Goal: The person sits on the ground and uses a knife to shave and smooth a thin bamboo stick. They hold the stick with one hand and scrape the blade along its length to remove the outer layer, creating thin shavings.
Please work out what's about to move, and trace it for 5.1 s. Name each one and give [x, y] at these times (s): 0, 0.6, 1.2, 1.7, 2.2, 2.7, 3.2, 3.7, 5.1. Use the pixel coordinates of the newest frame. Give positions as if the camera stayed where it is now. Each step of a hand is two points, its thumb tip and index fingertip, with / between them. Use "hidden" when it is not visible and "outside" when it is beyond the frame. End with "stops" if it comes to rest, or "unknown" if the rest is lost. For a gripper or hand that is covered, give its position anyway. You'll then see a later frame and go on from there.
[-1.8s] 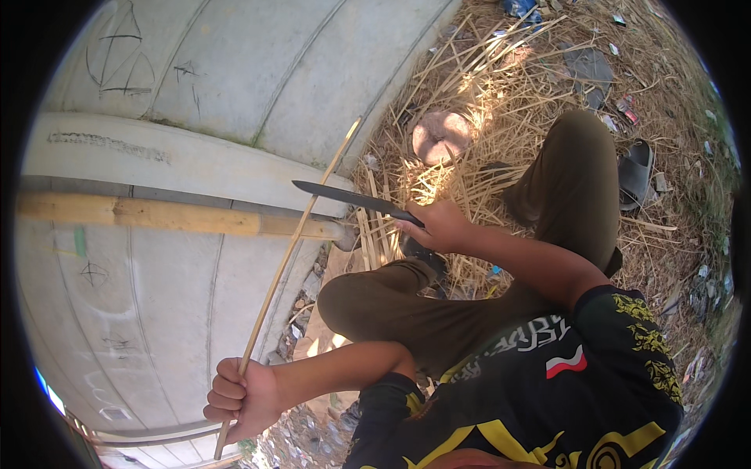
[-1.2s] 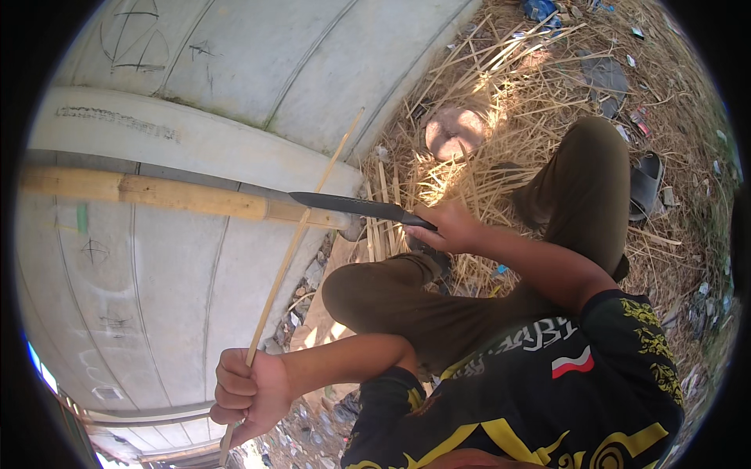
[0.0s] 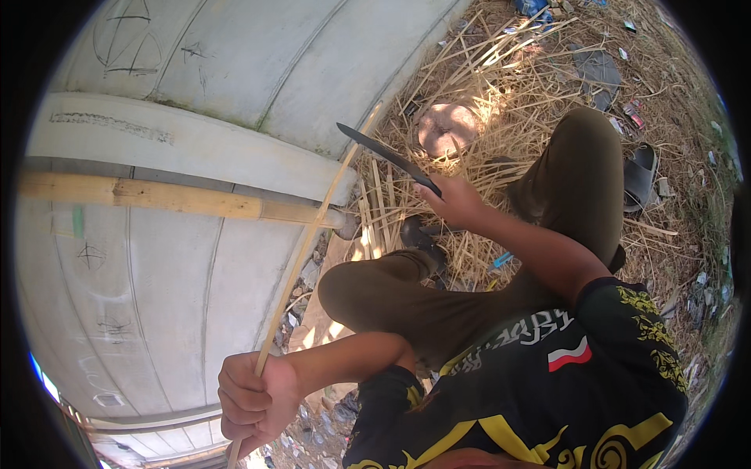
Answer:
thin bamboo stick: [297, 264] [305, 256] [306, 251] [302, 256] [280, 275] [275, 284] [388, 226] [365, 226] [429, 171]
long black knife: [393, 158] [371, 163] [401, 149] [473, 177] [482, 188] stops
blue utility knife: [502, 259] [502, 259] [502, 259] [502, 259] [502, 259] [473, 245] [397, 211] [337, 335] [437, 277]
left hand: [226, 457]/[256, 420] [229, 449]/[242, 417] [225, 439]/[231, 412] [217, 444]/[230, 417] [227, 459]/[232, 429] [232, 436]/[254, 408] [335, 359]/[357, 339] [433, 359]/[433, 341] [440, 274]/[447, 275]
right hand: [415, 196]/[429, 196] [413, 195]/[425, 196] [428, 183]/[439, 187] [479, 201]/[491, 199] [511, 253]/[512, 243] [493, 248]/[495, 241] [404, 99]/[407, 118] [358, 173]/[376, 186] [450, 265]/[465, 244]

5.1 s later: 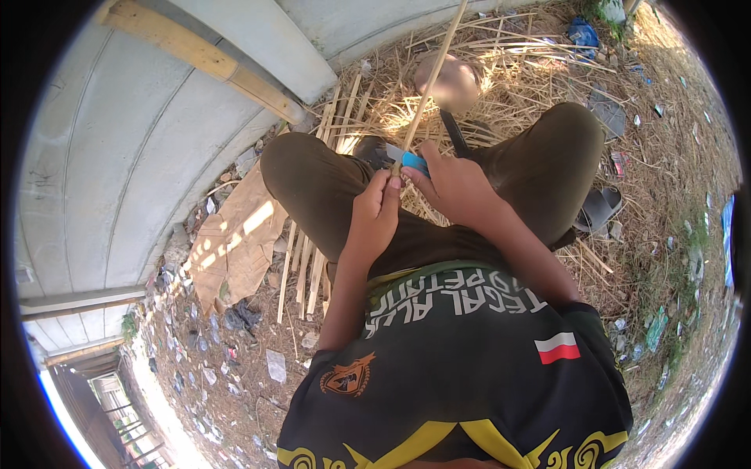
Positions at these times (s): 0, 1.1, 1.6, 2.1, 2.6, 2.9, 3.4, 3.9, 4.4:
thin bamboo stick: [431, 82] [549, 144] [537, 150] [526, 159] [509, 174] [488, 190] [442, 212] [409, 209] [216, 169]
blue utility knife: [411, 162] [519, 184] [506, 183] [507, 184] [515, 183] [517, 188] [498, 194] [544, 166] [666, 207]
left hand: [397, 179]/[400, 186] [483, 197]/[481, 210] [484, 197]/[475, 206] [456, 220]/[448, 227] [415, 244]/[406, 250] [371, 263]/[364, 266] [304, 282]/[293, 293] [277, 287]/[273, 295] [204, 269]/[206, 276]
right hand: [411, 174]/[431, 162] [505, 218]/[521, 213] [499, 218]/[513, 204] [498, 216]/[511, 203] [493, 219]/[507, 206] [493, 221]/[510, 203] [471, 230]/[493, 208] [512, 187]/[527, 201] [654, 200]/[635, 213]

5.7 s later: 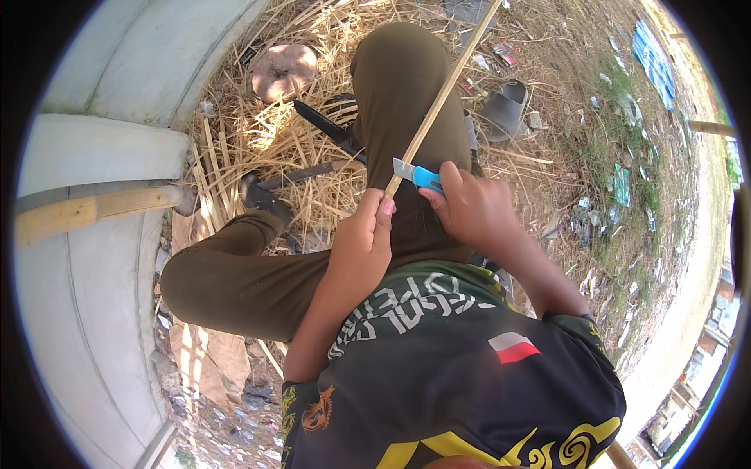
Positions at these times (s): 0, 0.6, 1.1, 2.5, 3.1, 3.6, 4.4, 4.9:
thin bamboo stick: [442, 96] [411, 146] [448, 108] [399, 178] [415, 170] [443, 140] [397, 185] [362, 230]
blue utility knife: [422, 177] [429, 160] [420, 173] [434, 159] [437, 154] [440, 163] [439, 156] [449, 147]
left hand: [390, 203]/[388, 213] [349, 277]/[345, 280] [395, 201]/[391, 205] [318, 313]/[318, 308] [331, 283]/[332, 276] [374, 239]/[372, 235] [315, 315]/[314, 311] [265, 385]/[265, 379]
right hand: [423, 189]/[454, 188] [430, 177]/[454, 178] [425, 190]/[453, 187] [428, 177]/[458, 182] [435, 172]/[459, 176] [439, 179]/[466, 183] [436, 175]/[461, 181] [442, 166]/[462, 175]

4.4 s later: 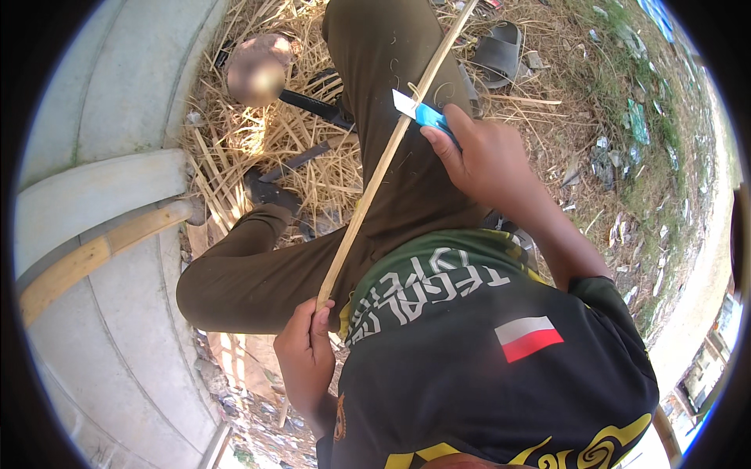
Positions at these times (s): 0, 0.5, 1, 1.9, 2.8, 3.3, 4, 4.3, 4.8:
thin bamboo stick: [387, 155] [362, 208] [275, 227] [421, 81] [400, 110] [414, 77] [403, 109] [394, 127] [357, 191]
blue utility knife: [425, 115] [433, 102] [443, 98] [426, 122] [423, 118] [420, 118] [424, 114] [421, 119] [424, 109]
left hand: [322, 307]/[323, 302] [286, 382]/[288, 375] [251, 415]/[260, 406] [375, 188]/[373, 182] [354, 245]/[355, 233] [368, 194]/[367, 184] [360, 242]/[364, 228] [346, 276]/[351, 263] [293, 357]/[296, 341]
right hand: [424, 136]/[456, 137] [428, 125]/[456, 131] [444, 115]/[461, 129] [426, 141]/[460, 140] [423, 135]/[458, 136] [423, 137]/[458, 135] [419, 140]/[454, 138] [416, 142]/[452, 140] [423, 125]/[451, 129]

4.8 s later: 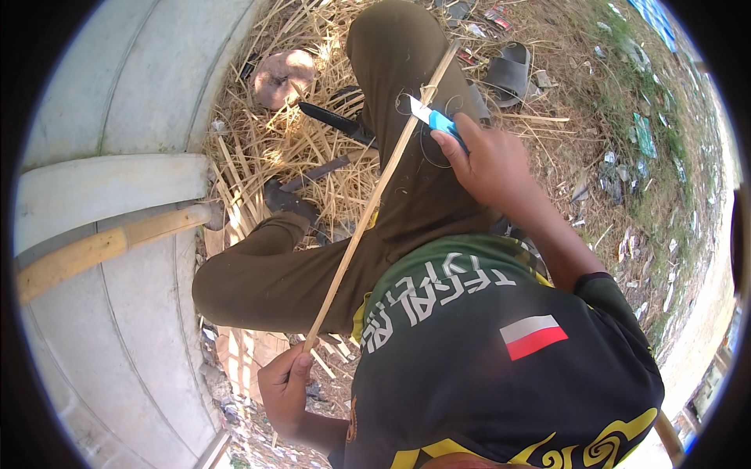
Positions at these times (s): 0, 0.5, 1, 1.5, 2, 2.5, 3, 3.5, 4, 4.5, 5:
thin bamboo stick: [375, 197] [356, 228] [443, 73] [445, 80] [437, 101] [418, 136] [407, 162] [382, 210] [360, 251] [129, 330] [441, 55]
blue utility knife: [438, 121] [463, 102] [434, 123] [444, 135] [448, 127] [437, 142] [438, 142] [441, 139] [441, 141] [469, 112] [444, 138]
left hand: [304, 352]/[307, 339] [270, 379]/[272, 370] [403, 164]/[403, 170] [408, 169]/[411, 176] [398, 201]/[404, 204] [373, 262]/[378, 260] [352, 308]/[356, 305] [314, 368]/[318, 361] [288, 405]/[294, 401] [249, 404]/[248, 387] [395, 175]/[406, 172]
right hand: [437, 134]/[462, 140] [463, 114]/[473, 134] [436, 140]/[466, 141] [442, 154]/[469, 152] [439, 155]/[470, 155] [435, 157]/[468, 155] [434, 159]/[466, 156] [436, 156]/[468, 156] [438, 157]/[466, 155] [468, 123]/[476, 140] [445, 154]/[471, 151]

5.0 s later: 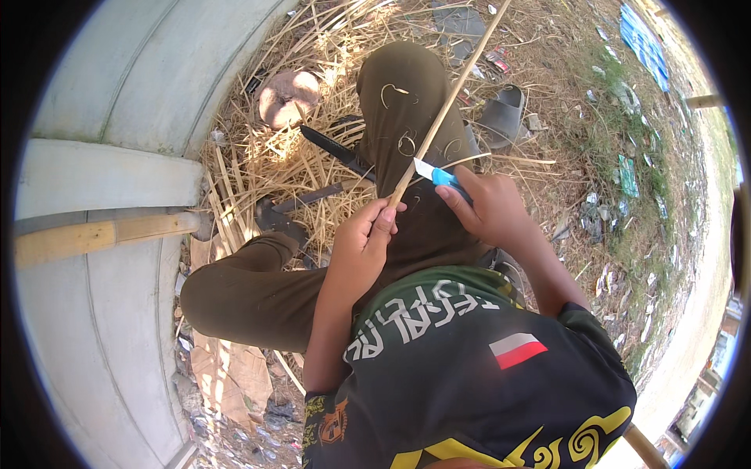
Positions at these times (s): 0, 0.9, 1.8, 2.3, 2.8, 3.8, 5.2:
thin bamboo stick: [449, 100] [443, 117] [405, 190] [439, 130] [431, 152] [392, 208] [422, 174]
blue utility knife: [441, 177] [434, 182] [442, 159] [439, 171] [442, 173] [434, 180] [449, 168]
left hand: [394, 209]/[404, 206] [387, 216]/[399, 226] [323, 323]/[339, 319] [366, 239]/[381, 240] [367, 251]/[383, 255] [309, 342]/[324, 344] [343, 296]/[353, 305]
right hand: [441, 193]/[465, 192] [429, 197]/[460, 197] [438, 174]/[460, 182] [436, 185]/[464, 188] [436, 189]/[465, 192] [429, 196]/[461, 195] [444, 184]/[467, 190]

